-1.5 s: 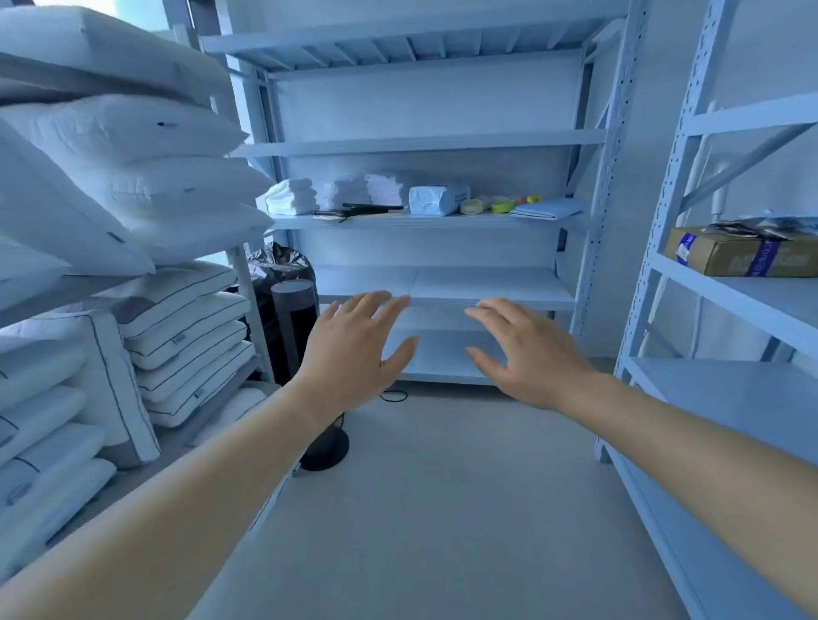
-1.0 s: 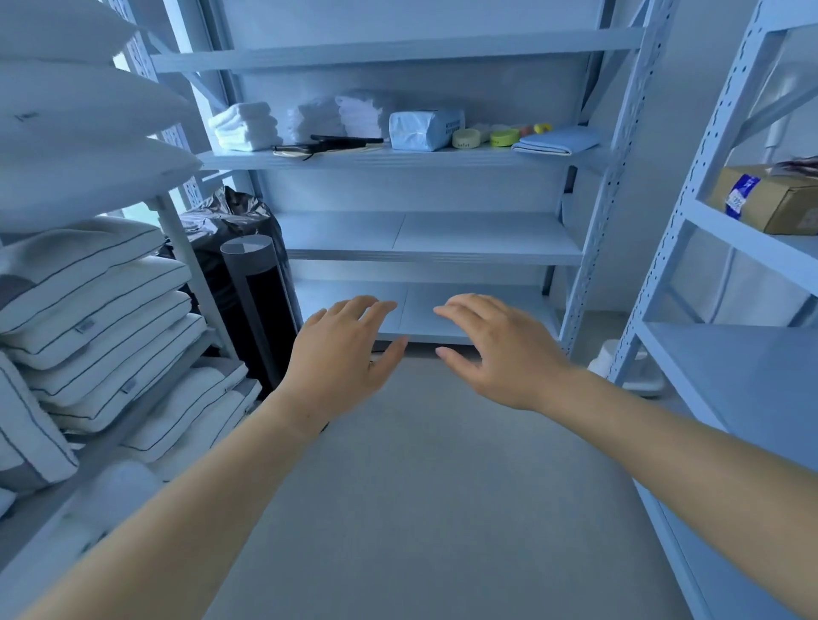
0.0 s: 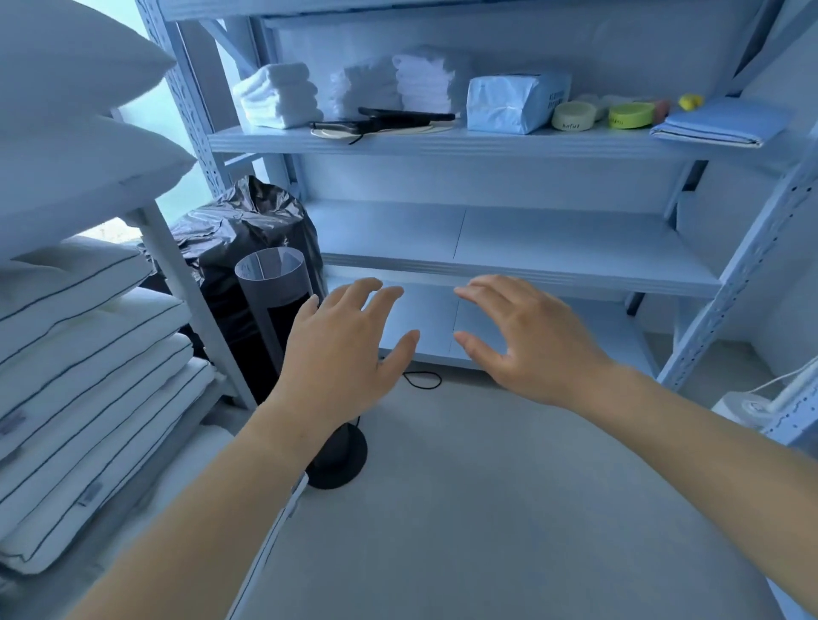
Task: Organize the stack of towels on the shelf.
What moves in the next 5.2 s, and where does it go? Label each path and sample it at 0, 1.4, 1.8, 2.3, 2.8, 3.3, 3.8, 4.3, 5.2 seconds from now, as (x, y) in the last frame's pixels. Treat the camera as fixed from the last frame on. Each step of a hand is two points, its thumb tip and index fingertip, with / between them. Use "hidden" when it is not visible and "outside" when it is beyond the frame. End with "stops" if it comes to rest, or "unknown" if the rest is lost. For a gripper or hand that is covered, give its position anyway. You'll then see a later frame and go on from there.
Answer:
left hand: (411, 330)/(394, 290) (423, 172)/(412, 167) (378, 137)/(371, 132) (351, 118)/(345, 111) (346, 108)/(339, 104) (330, 101)/(325, 98) (295, 106)/(293, 102) (278, 114)/(276, 108) (295, 121)/(296, 114)
right hand: (459, 333)/(460, 290) (431, 171)/(429, 162) (384, 137)/(384, 129) (356, 115)/(354, 110) (348, 104)/(344, 98) (335, 94)/(331, 87) (308, 96)/(304, 90) (297, 108)/(292, 100) (308, 107)/(307, 101)

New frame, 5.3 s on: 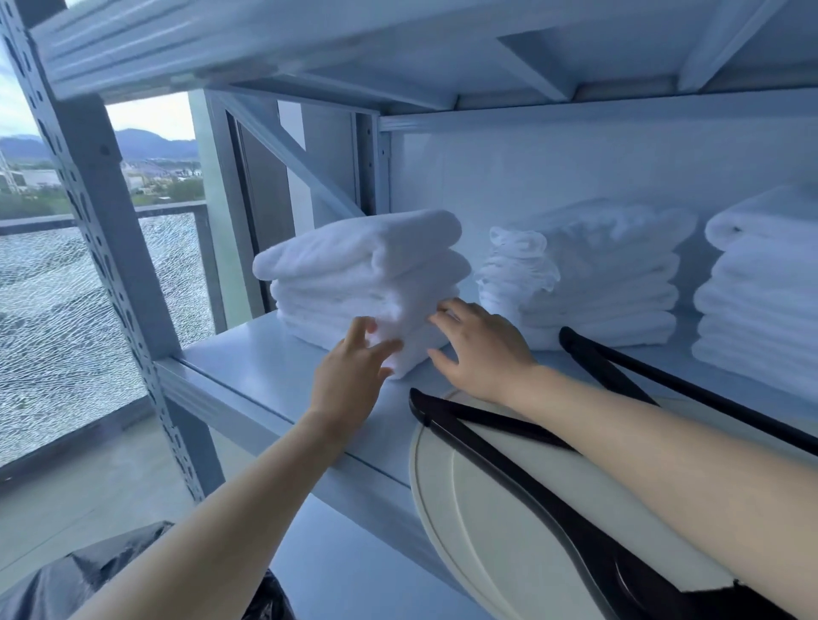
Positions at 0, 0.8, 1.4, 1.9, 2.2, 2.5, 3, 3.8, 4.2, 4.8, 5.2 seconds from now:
stack of thick white towels: (366, 285) (362, 285) (367, 282) (367, 281) (368, 281) (364, 283) (349, 286) (348, 284) (342, 286) (333, 291) (333, 291)
left hand: (387, 361)/(399, 340) (358, 348)/(362, 330) (393, 338)/(408, 323) (352, 364)/(379, 341) (340, 360)/(377, 335) (351, 345)/(382, 329) (351, 364)/(380, 336) (366, 355)/(382, 336) (384, 333)/(394, 313) (513, 317)/(514, 285) (527, 340)/(526, 285)
right hand: (428, 345)/(429, 317) (437, 371)/(400, 355) (464, 340)/(437, 321) (452, 342)/(432, 333) (452, 342)/(428, 331) (450, 343)/(428, 325) (453, 335)/(429, 311) (449, 333)/(414, 291) (461, 326)/(434, 291) (587, 306)/(559, 274) (611, 320)/(586, 276)

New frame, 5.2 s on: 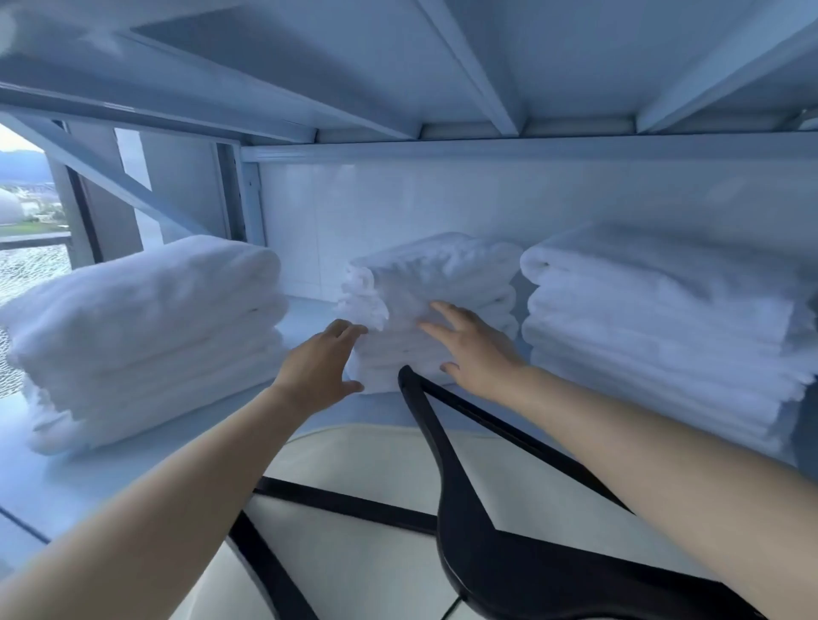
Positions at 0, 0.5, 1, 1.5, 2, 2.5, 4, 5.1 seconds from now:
short stack of small white towels: (428, 307) (428, 307) (411, 308) (407, 308) (403, 309) (398, 307) (412, 304) (388, 307)
left hand: (365, 384)/(365, 324) (362, 366)/(365, 333) (351, 363)/(358, 340) (359, 380)/(355, 325) (333, 371)/(336, 331) (326, 373)/(336, 329) (348, 351)/(381, 336) (339, 394)/(377, 355)
right hand: (445, 358)/(419, 313) (462, 370)/(415, 311) (470, 350)/(406, 311) (453, 360)/(421, 320) (385, 361)/(368, 311) (358, 374)/(360, 323) (419, 359)/(413, 336) (419, 368)/(416, 341)

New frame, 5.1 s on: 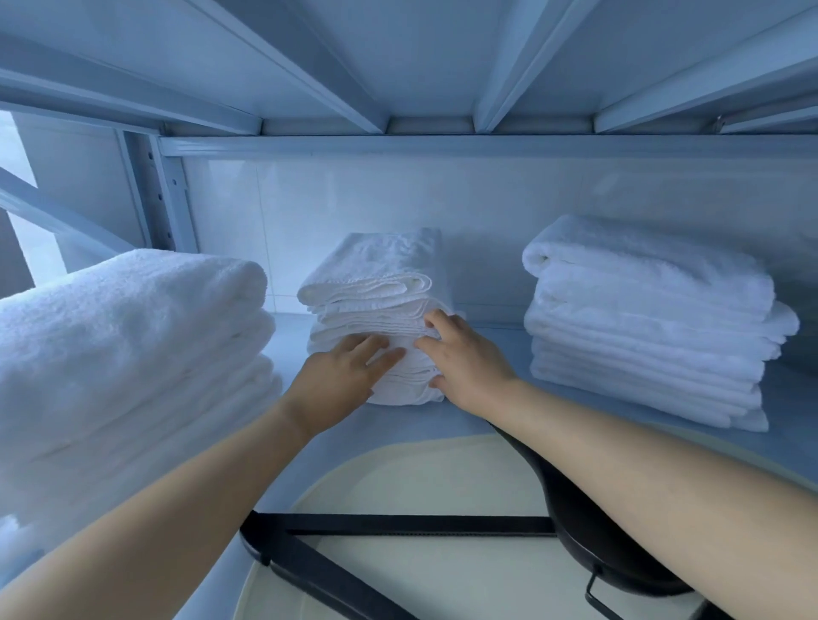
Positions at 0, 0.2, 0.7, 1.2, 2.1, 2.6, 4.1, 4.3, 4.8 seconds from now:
tall stack of white towels: (654, 321) (654, 321) (654, 321) (654, 321) (638, 314) (627, 313) (590, 312) (592, 310) (604, 313)
left hand: (348, 417)/(385, 367) (341, 395)/(384, 359) (397, 367)/(407, 333) (551, 354)/(563, 316) (771, 365)/(767, 286) (719, 366)/(729, 319) (568, 365)/(588, 298) (567, 364)/(585, 299) (585, 385)/(594, 323)
right hand: (434, 375)/(426, 347) (435, 374)/(423, 344) (453, 374)/(439, 335) (603, 345)/(586, 303) (794, 339)/(793, 288) (798, 351)/(785, 303) (640, 382)/(626, 301) (641, 382)/(623, 303) (657, 403)/(640, 335)

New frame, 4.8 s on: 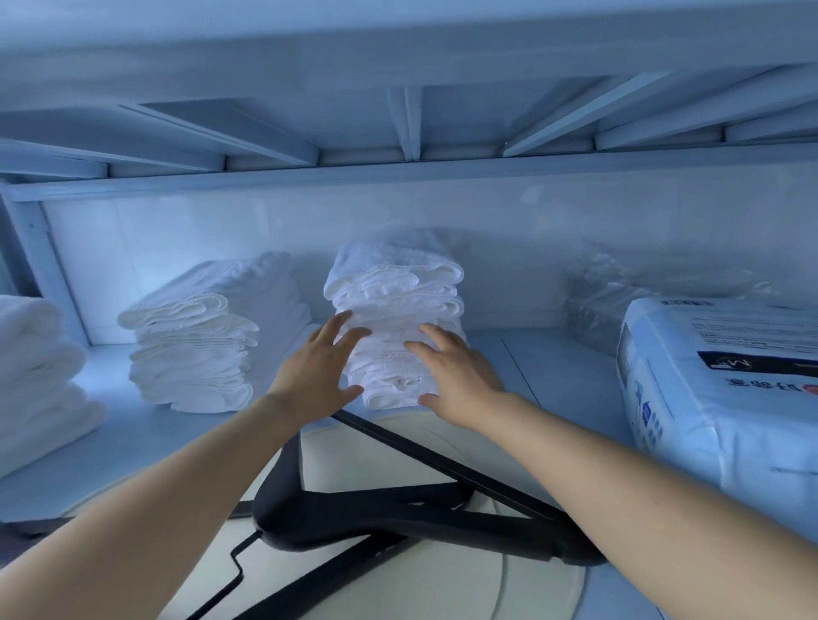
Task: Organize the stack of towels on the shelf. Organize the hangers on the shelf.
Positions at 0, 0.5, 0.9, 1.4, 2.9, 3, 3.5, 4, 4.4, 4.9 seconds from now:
black hanger: (371, 509) (371, 509) (351, 496) (347, 500) (285, 534) (292, 529) (250, 568) (266, 560) (274, 551) (282, 539)
black hanger: (300, 582) (300, 582) (300, 582) (300, 582) (300, 582) (300, 582) (249, 616) (265, 603) (271, 584) (280, 572)
cream oval mat: (300, 562) (300, 562) (300, 562) (300, 562) (300, 562) (300, 562) (300, 562) (300, 562) (300, 562) (277, 574)
left hand: (363, 384)/(369, 329) (337, 445)/(347, 426) (296, 480)/(314, 492) (282, 491)/(302, 498) outside/(163, 552) outside/(153, 540) outside/(154, 575) outside/(173, 574) outside/(86, 600) outside
right hand: (420, 395)/(407, 337) (379, 442)/(366, 409) (352, 507)/(357, 508) (347, 541)/(349, 511) outside/(286, 566) (280, 615)/(283, 556) outside/(236, 599) outside/(295, 590) outside/(282, 588) (302, 615)/(289, 593)

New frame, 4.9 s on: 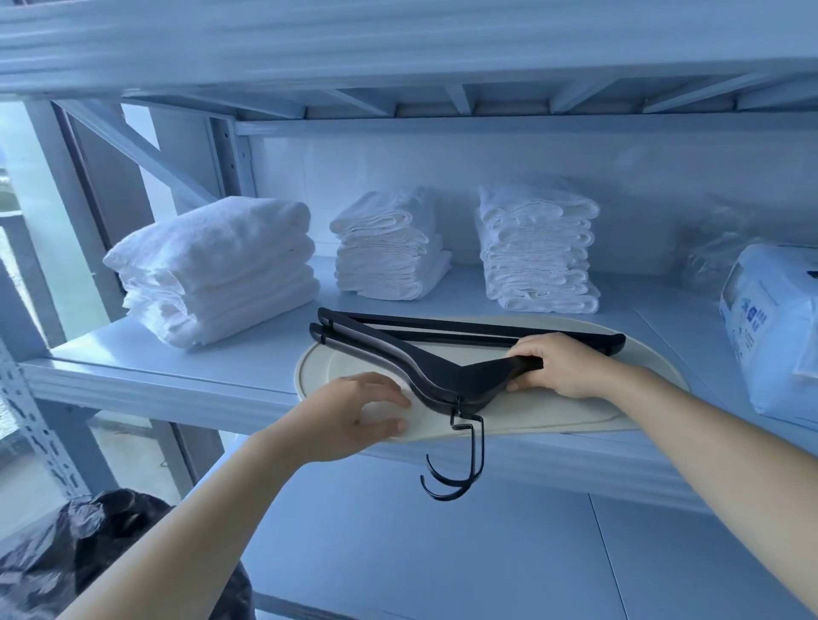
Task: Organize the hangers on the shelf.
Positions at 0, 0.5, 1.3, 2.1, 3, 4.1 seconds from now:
black hanger: (461, 371) (464, 372) (465, 370) (456, 360) (451, 358) (445, 354)
black hanger: (447, 399) (450, 400) (451, 398) (441, 387) (437, 383) (434, 379)
cream oval mat: (460, 389) (462, 389) (466, 381) (465, 372) (457, 371) (451, 371)
left hand: (402, 424)/(410, 406) (393, 437)/(401, 402) (323, 390)/(387, 385) (350, 395)/(366, 388) (346, 398)/(370, 393) (324, 380)/(351, 377)
right hand: (505, 389)/(498, 376) (504, 390)/(497, 377) (505, 389)/(499, 374) (490, 379)/(496, 369) (483, 375)/(491, 368) (478, 374)/(485, 366)

